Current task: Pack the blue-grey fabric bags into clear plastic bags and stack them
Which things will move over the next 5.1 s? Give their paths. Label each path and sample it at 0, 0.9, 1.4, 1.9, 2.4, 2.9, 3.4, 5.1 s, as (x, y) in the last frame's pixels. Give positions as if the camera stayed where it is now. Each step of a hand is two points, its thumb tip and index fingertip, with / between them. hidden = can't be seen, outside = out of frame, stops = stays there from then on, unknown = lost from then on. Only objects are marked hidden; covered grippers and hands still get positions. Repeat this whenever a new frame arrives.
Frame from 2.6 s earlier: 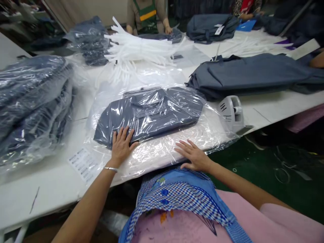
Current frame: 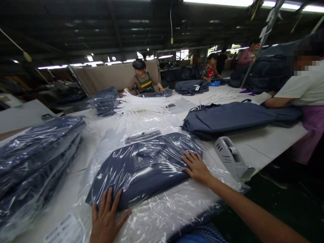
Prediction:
blue-grey fabric bag in clear plastic bag: (144, 169) (151, 165) (149, 166) (147, 168) (152, 164) (156, 166) (158, 164) (147, 171)
left hand: (127, 207)/(119, 189) (133, 208)/(133, 190) (133, 209)/(133, 191) (133, 210)/(133, 191) (123, 207)/(129, 193) (99, 238)/(105, 226) (95, 200)/(99, 197) (96, 191)/(97, 194)
right hand: (182, 166)/(180, 154) (195, 179)/(193, 163) (206, 211)/(195, 204) (191, 173)/(187, 173) (178, 160)/(181, 161) (179, 160)/(180, 161) (179, 161)/(181, 162) (196, 153)/(199, 154)

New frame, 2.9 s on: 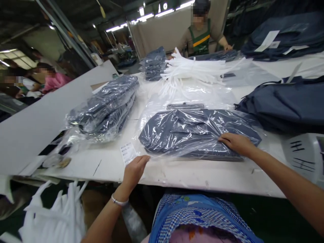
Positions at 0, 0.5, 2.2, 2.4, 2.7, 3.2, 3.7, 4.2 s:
blue-grey fabric bag in clear plastic bag: (193, 135) (196, 134) (183, 136) (193, 133) (197, 134) (197, 134) (191, 131) (183, 133)
left hand: (146, 161)/(150, 158) (145, 140)/(147, 140) (144, 136)/(144, 137) (146, 136)/(145, 138) (140, 136)/(139, 139) (142, 133)/(142, 135) (153, 133)/(152, 129) (169, 143)/(171, 135)
right hand: (219, 139)/(220, 141) (220, 140)/(221, 142) (248, 139)/(252, 142) (247, 141)/(253, 145) unknown

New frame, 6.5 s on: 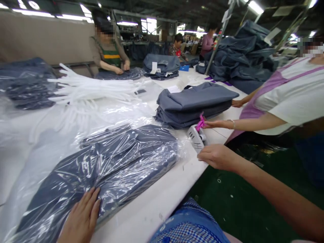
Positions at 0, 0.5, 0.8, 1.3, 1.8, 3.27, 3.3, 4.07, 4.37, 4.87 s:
blue-grey fabric bag in clear plastic bag: (111, 173) (107, 179) (105, 180) (106, 180) (108, 178) (111, 175) (111, 175) (125, 168) (122, 171) (123, 170)
right hand: (200, 158)/(199, 159) (159, 152)/(162, 149) (157, 154)/(160, 148) (156, 152)/(158, 143) (189, 130)/(190, 129) (225, 172)/(222, 171) (225, 174)/(221, 172) (99, 199)/(104, 195) (88, 200)/(93, 195) (90, 193)/(89, 188)

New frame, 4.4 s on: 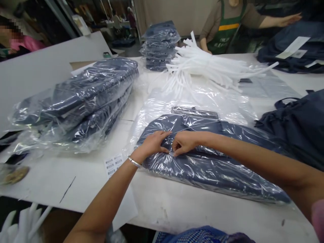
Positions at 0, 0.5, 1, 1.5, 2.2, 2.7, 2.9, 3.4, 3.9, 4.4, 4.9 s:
blue-grey fabric bag in clear plastic bag: (205, 155) (202, 153) (206, 154) (209, 155) (212, 154) (209, 154) (209, 153) (209, 153) (210, 153) (201, 151) (194, 151)
left hand: (167, 151)/(171, 133) (168, 149)/(169, 136) (169, 146)/(171, 139) (169, 164)/(168, 163) (162, 155)/(159, 156) (160, 152)/(156, 155) (163, 150)/(156, 153) (159, 145)/(151, 146) (160, 160)/(164, 154) (159, 159)/(162, 151) (159, 159)/(161, 150)
right hand: (175, 156)/(176, 155) (171, 150)/(170, 145) (172, 149)/(173, 144) (174, 145)/(171, 143) (191, 165)/(192, 164) (190, 163)/(193, 163) (192, 156)/(194, 157) (191, 155)/(192, 154) (194, 153)/(194, 153) outside unknown

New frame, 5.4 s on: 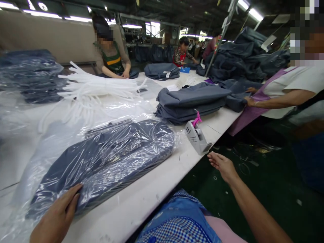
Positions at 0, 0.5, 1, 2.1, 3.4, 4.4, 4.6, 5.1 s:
blue-grey fabric bag in clear plastic bag: (111, 165) (125, 155) (122, 157) (126, 155) (121, 143) (141, 167) (140, 164) (136, 164)
left hand: (78, 198)/(81, 185) (79, 196)/(85, 186) (80, 196)/(83, 183) (72, 193)/(75, 183) (101, 167)/(108, 143) (126, 191)/(134, 183) (138, 208)/(143, 203) outside

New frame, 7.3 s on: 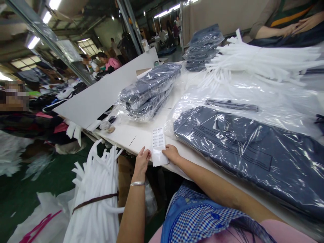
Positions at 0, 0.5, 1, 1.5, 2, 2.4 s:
small white barcode sticker: (149, 153) (158, 142) (207, 138) (225, 137) (243, 121) (235, 125)
left hand: (148, 150)/(146, 147) (160, 142)/(149, 133) (203, 145)/(201, 132) (222, 137)/(212, 123) (238, 121)/(237, 111) (232, 123)/(231, 117)
right hand: (163, 152)/(162, 150) (172, 146)/(171, 138) (214, 141)/(213, 139) (231, 140)/(232, 138) (248, 125)/(249, 122) (240, 127)/(241, 127)

